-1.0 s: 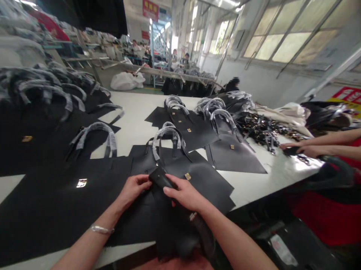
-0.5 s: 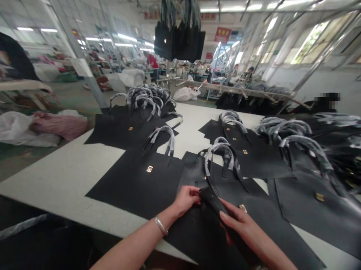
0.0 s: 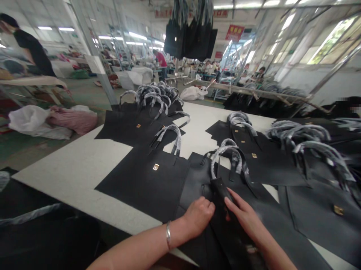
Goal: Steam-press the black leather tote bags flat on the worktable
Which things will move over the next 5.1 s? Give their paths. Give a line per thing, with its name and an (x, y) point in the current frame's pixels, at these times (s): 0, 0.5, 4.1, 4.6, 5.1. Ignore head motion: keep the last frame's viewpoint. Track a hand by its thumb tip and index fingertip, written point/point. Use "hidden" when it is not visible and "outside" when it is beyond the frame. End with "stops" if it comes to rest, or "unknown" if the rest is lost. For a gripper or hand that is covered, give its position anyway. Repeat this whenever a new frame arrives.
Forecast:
black handheld steamer nozzle with hose: (224, 196) (220, 197) outside outside outside
black leather tote panel with gold clasp: (248, 232) (255, 231) (245, 243) (238, 230) (240, 230)
left hand: (210, 211)/(214, 214) (203, 188)/(207, 187) (263, 241)/(266, 239) outside outside
right hand: (225, 197)/(225, 189) (223, 199)/(222, 191) outside outside outside

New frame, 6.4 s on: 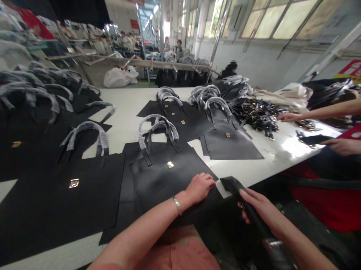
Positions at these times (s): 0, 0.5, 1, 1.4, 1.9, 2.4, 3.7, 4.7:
black handheld steamer nozzle with hose: (240, 194) (258, 216) (257, 219) (246, 214) (232, 200) (240, 189) hidden (208, 159)
black leather tote panel with gold clasp: (172, 181) (173, 181) (172, 180) (172, 181) (171, 181) (171, 181) (175, 192) (179, 192)
left hand: (213, 188)/(215, 187) (222, 195)/(218, 196) (220, 188)/(221, 188) (217, 183)/(216, 183) (211, 188)/(210, 183) (211, 189)/(209, 179) (186, 166)/(179, 153) (188, 165)/(186, 159)
right hand: (238, 191)/(236, 193) (260, 219)/(256, 211) (262, 224)/(257, 215) (251, 219)/(246, 209) (235, 201)/(229, 197) (237, 187)/(236, 186) unknown

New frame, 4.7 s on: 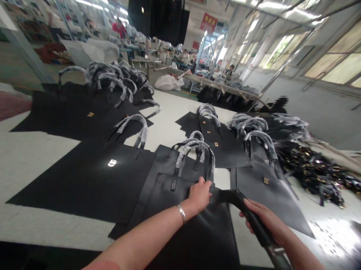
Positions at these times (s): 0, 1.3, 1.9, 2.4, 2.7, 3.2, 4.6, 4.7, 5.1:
black handheld steamer nozzle with hose: (240, 202) (303, 252) (224, 200) (199, 178) (197, 175) (165, 181) hidden hidden (231, 214)
black leather tote panel with gold clasp: (192, 221) (208, 220) (179, 210) (175, 202) (175, 202) (175, 202) (171, 198) (158, 186) (118, 178)
left hand: (211, 195)/(210, 187) (210, 150)/(201, 168) (173, 168)/(173, 163) (188, 210)/(190, 192) (188, 209)/(190, 191) (187, 211)/(189, 205) (158, 160)/(149, 158) (145, 150)/(136, 148) (172, 193)/(175, 181)
right hand: (241, 199)/(240, 204) outside/(301, 255) (223, 206)/(222, 194) (196, 177)/(196, 177) (196, 174)/(197, 172) (161, 183)/(163, 176) unknown

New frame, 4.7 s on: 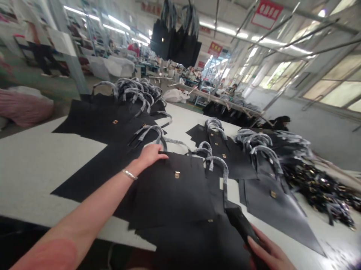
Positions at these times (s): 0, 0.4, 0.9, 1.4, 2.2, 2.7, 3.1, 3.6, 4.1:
black handheld steamer nozzle with hose: hidden (245, 221) (244, 212) (259, 221) (221, 206) (215, 203) (247, 211) (245, 203) (202, 199)
black leather tote panel with gold clasp: (174, 191) (140, 180) stops
left hand: (166, 157)/(158, 154) (190, 197)/(192, 187) (205, 228)/(207, 212) (205, 228)/(207, 212) (217, 239)/(216, 219) (217, 238)/(216, 219) (214, 234)/(215, 220) (214, 234)/(215, 221) (217, 237)/(216, 225)

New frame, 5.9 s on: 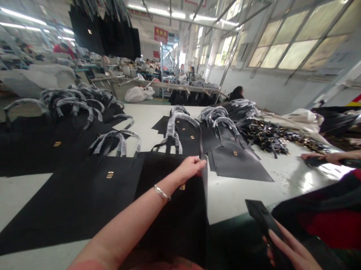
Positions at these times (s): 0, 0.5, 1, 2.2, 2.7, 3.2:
black handheld steamer nozzle with hose: (263, 220) (224, 206) (218, 197) (183, 184) (199, 188) (215, 191)
black leather tote panel with gold clasp: (176, 210) (185, 217) (185, 217) (185, 217) (180, 202) (102, 199)
left hand: (205, 162)/(205, 168) (202, 214)/(204, 203) (203, 213)/(203, 203) (166, 193)/(160, 181) (167, 187)/(163, 181) (94, 169)/(85, 159)
right hand: (268, 230)/(268, 219) (224, 205)/(222, 198) (214, 196)/(213, 190) (178, 181)/(179, 178) unknown

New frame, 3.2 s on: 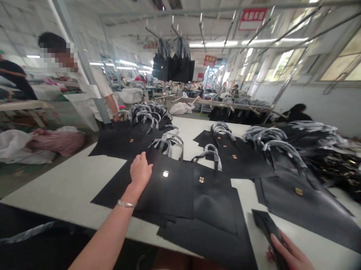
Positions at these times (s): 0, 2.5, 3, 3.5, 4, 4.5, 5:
black handheld steamer nozzle with hose: (268, 229) outside outside (316, 258) (295, 266) (316, 256) (259, 204)
black leather tote panel with gold clasp: (209, 199) (209, 199) (209, 199) (209, 199) (211, 192) (224, 239) (222, 222)
left hand: (157, 164)/(153, 155) (276, 253)/(271, 253) (246, 226)/(245, 212) (238, 223)/(236, 210) (223, 207)/(224, 209) outside (238, 248)/(234, 218)
right hand: (267, 231)/(267, 225) outside outside (308, 252)/(304, 245) (300, 266)/(296, 259) (313, 257)/(311, 250) (256, 199)/(255, 202)

